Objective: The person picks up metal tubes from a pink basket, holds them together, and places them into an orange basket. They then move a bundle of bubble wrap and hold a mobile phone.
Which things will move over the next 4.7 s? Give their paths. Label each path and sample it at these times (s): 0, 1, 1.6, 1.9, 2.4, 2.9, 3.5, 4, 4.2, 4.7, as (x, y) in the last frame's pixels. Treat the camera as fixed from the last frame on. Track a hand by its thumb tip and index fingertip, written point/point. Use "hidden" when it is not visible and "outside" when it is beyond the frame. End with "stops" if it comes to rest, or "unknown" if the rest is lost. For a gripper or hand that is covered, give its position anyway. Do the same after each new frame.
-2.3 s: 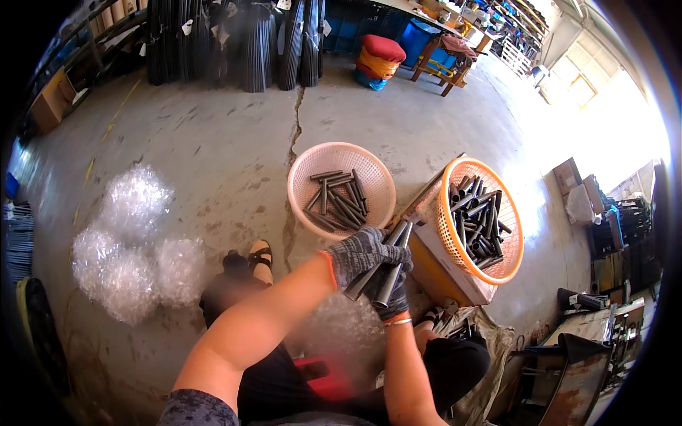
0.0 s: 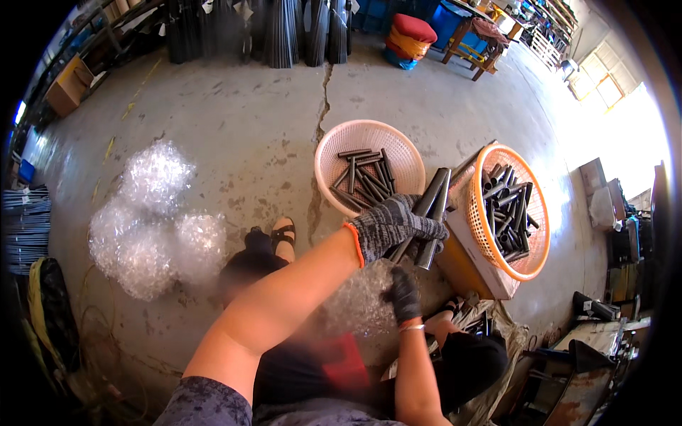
bunch of dark metal tubes: (425, 218) (436, 216) (427, 203) (438, 209) (436, 207) (436, 194) (436, 199) (448, 222) (452, 219) (443, 211)
left hand: (447, 228)/(445, 219) (451, 228)/(453, 224) (452, 223)/(454, 219) (451, 224)/(450, 223) (449, 222)/(450, 223) (446, 214)/(450, 218) (446, 217)/(448, 221) (434, 256)/(441, 237) (437, 253)/(443, 229) (445, 242)/(449, 224)
right hand: (394, 275)/(392, 271) (431, 242)/(436, 216) (381, 329)/(383, 319) (434, 238)/(425, 220) (378, 343)/(379, 333) (406, 238)/(409, 226) (399, 280)/(403, 264) (439, 239)/(432, 227) (435, 240)/(428, 233) (406, 253)/(409, 246)

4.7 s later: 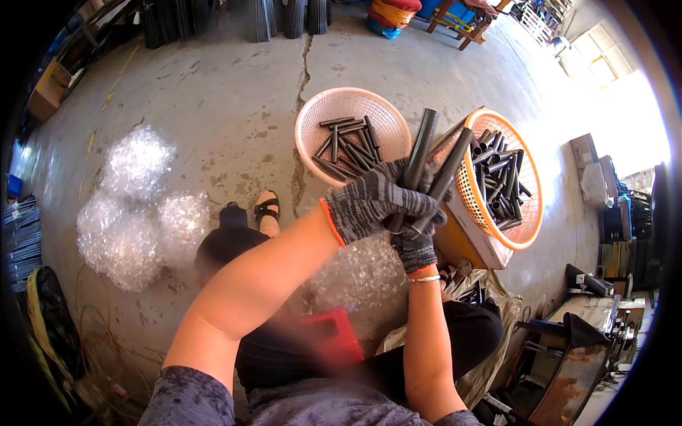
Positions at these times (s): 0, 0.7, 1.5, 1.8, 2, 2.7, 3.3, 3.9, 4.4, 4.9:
bunch of dark metal tubes: (428, 176) (411, 172) (420, 179) (408, 162) (409, 168) (411, 177) (418, 181) (402, 151) (347, 87) (382, 115)
left hand: (431, 206)/(435, 187) (424, 203)/(437, 185) (428, 215)/(443, 205) (418, 195)/(436, 173) (422, 194)/(439, 162) (428, 209)/(436, 201) (426, 221)/(434, 207) (420, 185)/(425, 173) (375, 105)/(373, 108) (401, 136)/(392, 141)
right hand: (392, 222)/(395, 214) (391, 230)/(397, 203) (405, 286)/(409, 281) (382, 255)/(387, 243) (398, 208)/(407, 182) (427, 217)/(420, 212) (406, 246)/(420, 186) (422, 215)/(410, 225) (382, 242)/(378, 245) (396, 217)/(406, 192)

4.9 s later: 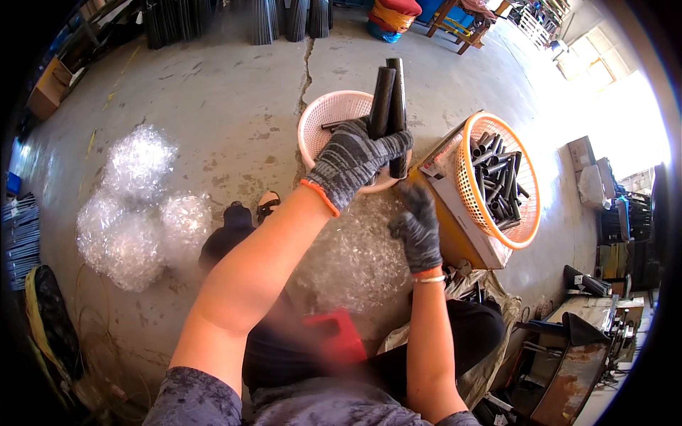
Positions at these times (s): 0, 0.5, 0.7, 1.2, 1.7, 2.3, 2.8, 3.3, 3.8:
bunch of dark metal tubes: (389, 117) (410, 173) (379, 144) (384, 123) (356, 91) (372, 116) (419, 196) (369, 214) hidden
left hand: (408, 137)/(398, 142) (416, 189)/(406, 185) (396, 152)/(391, 151) (405, 146)/(399, 144) (382, 110)/(375, 114) (394, 132)/(390, 137) (415, 218)/(410, 190) (386, 251)/(391, 243) (385, 224)/(385, 217)
right hand: (400, 216)/(410, 192) (377, 254)/(377, 252) (368, 271)/(367, 265) (402, 224)/(406, 203) (363, 277)/(362, 276) (402, 217)/(410, 202) (395, 219)/(388, 210) (359, 240)/(359, 231) (362, 181)/(361, 178)

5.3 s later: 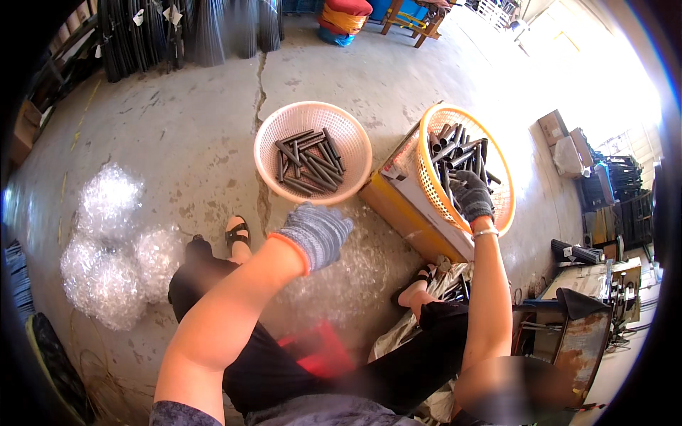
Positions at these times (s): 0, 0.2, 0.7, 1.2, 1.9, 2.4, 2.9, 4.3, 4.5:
bunch of dark metal tubes: hidden hidden hidden (478, 165) (376, 217) (382, 263) (381, 263) (358, 262) (364, 260)
left hand: (334, 250)/(335, 227) (332, 247)/(335, 224) (331, 247)/(332, 225) (350, 245)/(350, 217) (392, 224)/(395, 213) (396, 267)/(400, 253) (397, 271)/(396, 265) (403, 243)/(409, 218) (403, 237)/(407, 221)
right hand: (452, 183)/(456, 175) (445, 158)/(447, 152) (450, 161)/(460, 166) (463, 176)/(466, 167) (394, 239)/(400, 214) (399, 228)/(395, 224) (443, 197)/(438, 196) (392, 224)/(390, 224) (388, 220)/(384, 217)

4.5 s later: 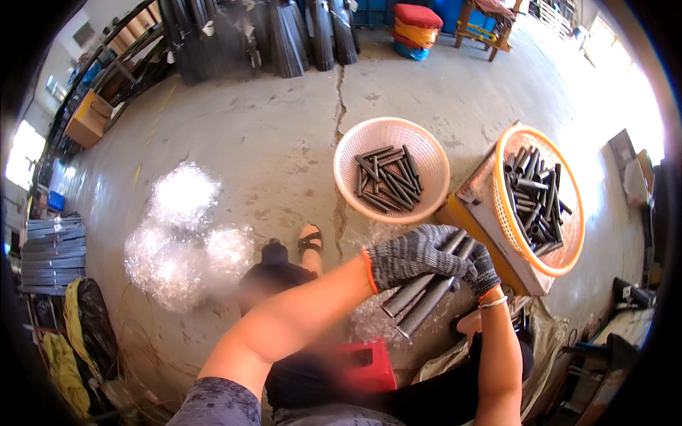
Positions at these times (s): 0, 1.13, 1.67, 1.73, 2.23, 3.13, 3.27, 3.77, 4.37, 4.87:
bunch of dark metal tubes: (429, 283) (418, 246) (427, 267) (430, 268) (424, 262) (423, 249) (433, 254) (435, 251) (434, 240) (433, 234)
left hand: (468, 267)/(475, 250) (448, 234)/(457, 221) (452, 254)/(462, 243) (456, 253)/(466, 244) (452, 252)/(459, 246) (442, 248)/(447, 235) (454, 250)/(459, 241) (458, 250)/(465, 240) (454, 241)/(457, 234) (455, 240)/(464, 227)
right hand: (460, 246)/(455, 242) (433, 242)/(435, 226) (406, 319)/(410, 313) (412, 304)/(416, 297) (426, 264)/(426, 247) (405, 261)/(407, 242) (407, 316)/(406, 301) (450, 255)/(450, 229) (407, 340)/(408, 332) (423, 247)/(428, 225)

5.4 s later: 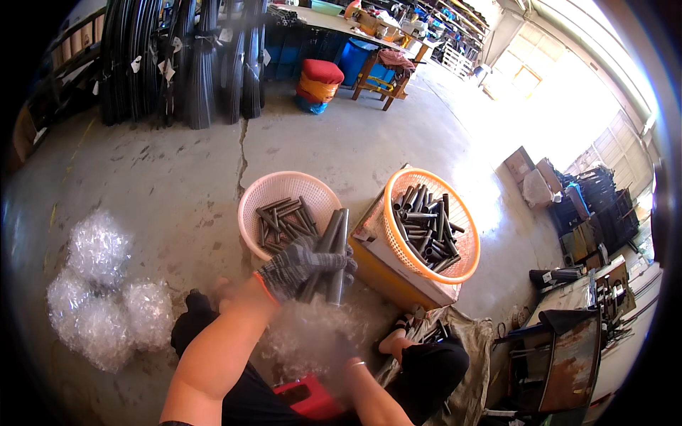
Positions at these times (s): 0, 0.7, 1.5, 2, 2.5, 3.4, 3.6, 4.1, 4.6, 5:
bunch of dark metal tubes: (329, 257) (346, 258) (334, 256) (343, 247) (330, 242) (340, 244) (358, 229) (344, 235) (339, 229) (346, 234)
left hand: (344, 257)/(347, 254) (359, 263)/(362, 260) (349, 260)/(352, 258) (351, 254)/(357, 252) (350, 251)/(356, 253) (348, 254)/(354, 256) (371, 238)/(377, 243) (354, 242)/(359, 247) stops
right hand: (324, 351)/(327, 338) (333, 364)/(333, 355) (323, 327)/(323, 323) (345, 286)/(350, 269) (340, 361)/(340, 354) (335, 350)/(333, 345) (347, 375)/(345, 370) (331, 279)/(329, 272) (339, 350)/(339, 334) (347, 274)/(339, 265)

